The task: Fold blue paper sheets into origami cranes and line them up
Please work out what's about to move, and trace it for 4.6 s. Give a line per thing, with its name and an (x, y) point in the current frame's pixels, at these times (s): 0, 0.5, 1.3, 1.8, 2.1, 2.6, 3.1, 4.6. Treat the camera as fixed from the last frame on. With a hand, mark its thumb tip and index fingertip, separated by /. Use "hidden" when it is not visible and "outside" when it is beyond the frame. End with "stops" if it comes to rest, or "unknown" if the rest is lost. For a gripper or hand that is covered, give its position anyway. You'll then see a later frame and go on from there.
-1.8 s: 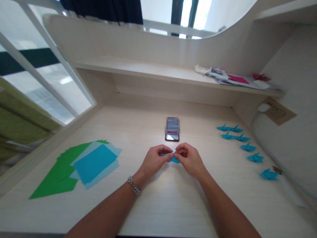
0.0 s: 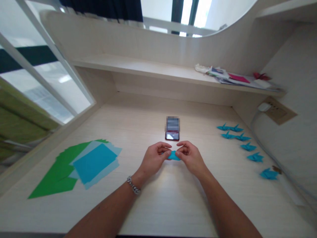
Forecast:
partly folded blue origami paper: (173, 156) (174, 157) (172, 149) (172, 151) (173, 153) stops
left hand: (173, 152)/(172, 148) (174, 153)/(173, 149) (170, 148)/(172, 145) (172, 151)/(173, 148) (174, 155)/(174, 153) (172, 156)/(174, 155) (174, 155)/(174, 153) (173, 153)/(172, 150)
right hand: (175, 153)/(177, 146) (175, 154)/(178, 147) (174, 149)/(171, 146) (175, 150)/(174, 150) (175, 154)/(174, 151) (175, 154)/(174, 152) stops

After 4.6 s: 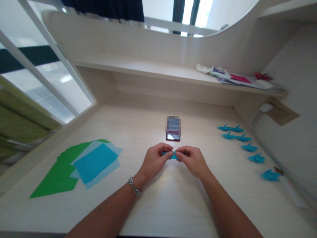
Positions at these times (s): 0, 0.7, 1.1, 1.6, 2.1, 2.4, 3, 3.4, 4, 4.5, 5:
partly folded blue origami paper: (174, 156) (174, 155) (174, 155) (173, 156) (174, 158) (173, 158) (172, 157) (173, 159) (177, 148) (175, 147) (174, 145)
left hand: (174, 153)/(173, 150) (173, 152)/(172, 150) (173, 152)/(172, 149) (173, 153)/(171, 150) (174, 154)/(174, 149) (172, 154)/(172, 153) (172, 154)/(171, 153) (172, 154)/(171, 150) (167, 144)/(168, 142) (173, 150)/(173, 150) (174, 150)/(172, 150)
right hand: (177, 155)/(175, 155) (178, 155)/(176, 155) (178, 155)/(176, 155) (176, 155)/(175, 157) (177, 155)/(176, 158) (176, 156)/(175, 159) (177, 156)/(176, 159) (177, 157)/(177, 159) (180, 147)/(180, 148) (178, 149)/(177, 145) (178, 149)/(177, 147)

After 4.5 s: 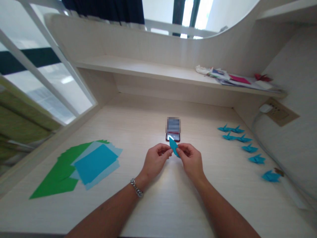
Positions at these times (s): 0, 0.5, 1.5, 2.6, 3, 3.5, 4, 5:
partly folded blue origami paper: (174, 147) (174, 146) (173, 146) (174, 145) (177, 144) (177, 146) (178, 145) (174, 156)

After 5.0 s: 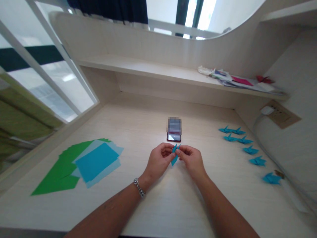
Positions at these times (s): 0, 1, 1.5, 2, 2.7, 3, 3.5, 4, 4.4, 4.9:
partly folded blue origami paper: (175, 156) (175, 163) (175, 162) (175, 159) (176, 160) (177, 161) (176, 162) stops
left hand: (177, 154)/(175, 148) (179, 162)/(177, 153) (179, 163)/(177, 153) (178, 158)/(175, 151) (180, 160)/(176, 151) (181, 161)/(176, 151) (180, 161)/(175, 151) (180, 162)/(176, 153) (182, 164)/(178, 154) (181, 163)/(176, 152)
right hand: (176, 152)/(176, 149) (180, 158)/(180, 153) (181, 151)/(181, 150) (178, 154)/(180, 148) (179, 151)/(183, 147) (181, 151)/(183, 147) (180, 151)/(183, 143) (178, 154)/(183, 149) (180, 153)/(185, 150) (178, 153)/(181, 148)

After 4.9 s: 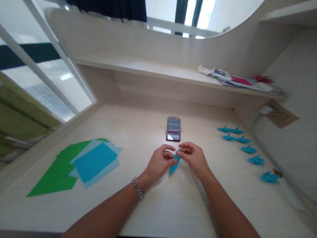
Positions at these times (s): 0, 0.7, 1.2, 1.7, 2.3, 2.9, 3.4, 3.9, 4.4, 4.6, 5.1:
partly folded blue origami paper: (175, 163) (174, 157) (171, 152) (176, 152) (173, 148) (174, 149) (175, 152) stops
left hand: (180, 162)/(175, 151) (177, 156)/(171, 148) (174, 151)/(169, 145) (177, 157)/(175, 150) (175, 150)/(173, 148) (175, 152)/(173, 148) (176, 154)/(174, 153) stops
right hand: (177, 153)/(180, 148) (175, 152)/(177, 147) (170, 159)/(172, 160) (180, 147)/(181, 146) (174, 152)/(177, 150) (175, 151)/(177, 148) (175, 155)/(176, 152) (177, 157)/(177, 153) (177, 155)/(177, 153) stops

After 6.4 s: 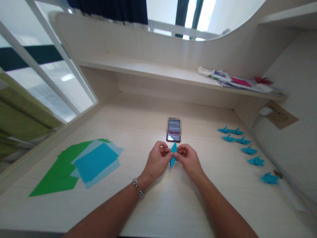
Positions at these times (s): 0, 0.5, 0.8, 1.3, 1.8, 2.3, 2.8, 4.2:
partly folded blue origami paper: (174, 154) (174, 152) (172, 148) (174, 151) (176, 159) (175, 158) (175, 160) (175, 152)
left hand: (175, 153)/(168, 149) (174, 151)/(166, 147) (172, 149)/(166, 145) (175, 152)/(175, 151) (175, 155)/(175, 153) (174, 155)/(176, 152) (175, 155)/(174, 153) (175, 153)/(175, 155)

